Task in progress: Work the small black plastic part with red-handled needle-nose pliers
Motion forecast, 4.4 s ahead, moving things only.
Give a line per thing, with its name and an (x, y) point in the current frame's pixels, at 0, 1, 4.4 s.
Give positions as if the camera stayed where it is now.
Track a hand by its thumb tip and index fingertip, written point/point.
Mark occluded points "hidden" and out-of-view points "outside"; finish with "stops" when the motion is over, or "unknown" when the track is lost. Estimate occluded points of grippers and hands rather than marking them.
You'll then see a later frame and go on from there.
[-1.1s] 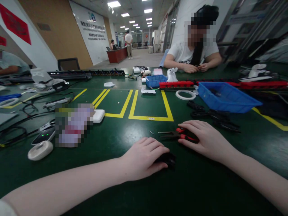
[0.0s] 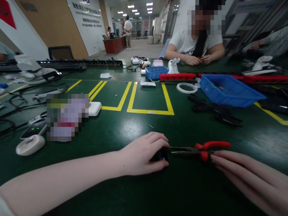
red-handled needle-nose pliers: hidden (223, 161) (219, 177)
small black plastic part: (160, 155) (157, 146) (159, 163)
left hand: (167, 165)/(172, 150) (165, 157)/(166, 131) (169, 179)/(175, 155)

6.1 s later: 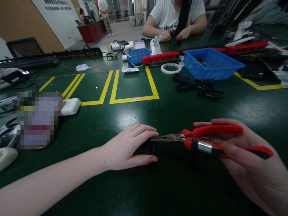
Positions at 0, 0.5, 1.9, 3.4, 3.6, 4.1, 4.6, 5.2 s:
red-handled needle-nose pliers: (201, 140) (204, 142) (207, 133) (205, 142) (206, 144) (204, 141) (203, 142) (203, 146)
left hand: (157, 158)/(161, 137) (159, 161)/(162, 136) (155, 166)/(162, 146) (156, 159)/(163, 138) (156, 160)/(163, 139) (155, 162)/(162, 140) stops
right hand: (215, 138)/(211, 122) (218, 145)/(214, 123) (225, 126)/(220, 114) (219, 140)/(222, 122) (218, 143)/(225, 123) (219, 132)/(218, 117) (218, 134)/(215, 118) (218, 145)/(224, 124)

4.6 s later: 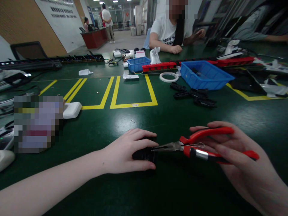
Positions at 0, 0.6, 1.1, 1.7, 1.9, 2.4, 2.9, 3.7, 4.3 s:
red-handled needle-nose pliers: (197, 148) (197, 151) (196, 152) (194, 152) (193, 153) (193, 152) (193, 153) (191, 155) (192, 155)
right hand: (210, 140)/(208, 126) (210, 151)/(214, 131) (210, 152)/(211, 131) (207, 153)/(207, 130) (204, 154)/(205, 130) (206, 152)/(206, 130) (206, 153)/(206, 130) (202, 159)/(205, 137) (205, 160)/(208, 135)

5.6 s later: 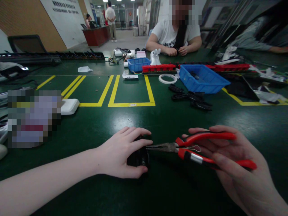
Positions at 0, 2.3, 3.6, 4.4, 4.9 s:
red-handled needle-nose pliers: (193, 150) (184, 160) (176, 153) stops
small black plastic part: (139, 158) (152, 158) (130, 161) (126, 148) (126, 148)
left hand: (144, 169)/(153, 144) (150, 161)/(155, 157) (140, 136)/(147, 136) (131, 159)/(134, 142) (133, 157)/(136, 139)
right hand: (207, 146)/(209, 129) (185, 167)/(173, 168) (152, 140)/(151, 142) (135, 139)/(128, 143) (135, 141)/(129, 145)

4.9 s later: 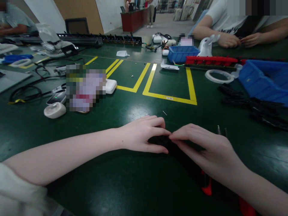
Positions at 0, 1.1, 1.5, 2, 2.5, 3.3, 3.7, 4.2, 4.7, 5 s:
red-handled needle-nose pliers: (224, 171) (224, 171) (224, 171) (224, 171) (224, 171) (224, 171) (217, 167) (226, 152) (224, 140) (217, 139)
small black plastic part: (161, 142) (160, 141) (160, 142) (160, 141) (161, 141) (167, 143) (167, 145) (166, 145) (165, 144) (169, 143)
left hand: (168, 153)/(171, 136) (169, 153)/(172, 138) (169, 153)/(170, 140) (169, 153)/(170, 141) (169, 153)/(171, 139) (167, 152)/(173, 136) (166, 150)/(179, 137) (165, 156)/(176, 137) (164, 151)/(172, 137) (166, 150)/(172, 137)
right hand: (177, 139)/(170, 141) (174, 140)/(168, 141) (174, 141)/(167, 140) (172, 140)/(171, 144) (171, 140)/(171, 144) (202, 140)/(196, 124) (191, 177)/(190, 141) (228, 164)/(235, 139) (232, 147)/(229, 130) (218, 141)/(214, 126)

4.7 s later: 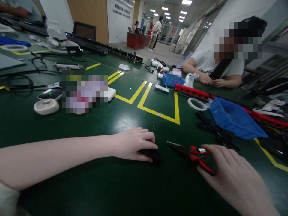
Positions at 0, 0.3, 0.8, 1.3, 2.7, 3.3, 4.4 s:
red-handled needle-nose pliers: (196, 156) (191, 155) (189, 161) (186, 163) (186, 166) (184, 167) (183, 166)
small black plastic part: (152, 154) (154, 154) (154, 159) (155, 160) (149, 161) (147, 161) (146, 159)
left hand: (149, 161)/(158, 149) (152, 160)/(158, 149) (150, 160)/(157, 152) (152, 159)/(158, 153) (151, 176)/(153, 156) (151, 175)/(149, 156) (150, 170)/(150, 156)
right hand: (200, 162)/(200, 149) (192, 157)/(190, 144) (190, 160)/(188, 147) (188, 162)/(185, 149) (188, 166)/(185, 155) (179, 172)/(183, 156) (179, 170)/(183, 157)

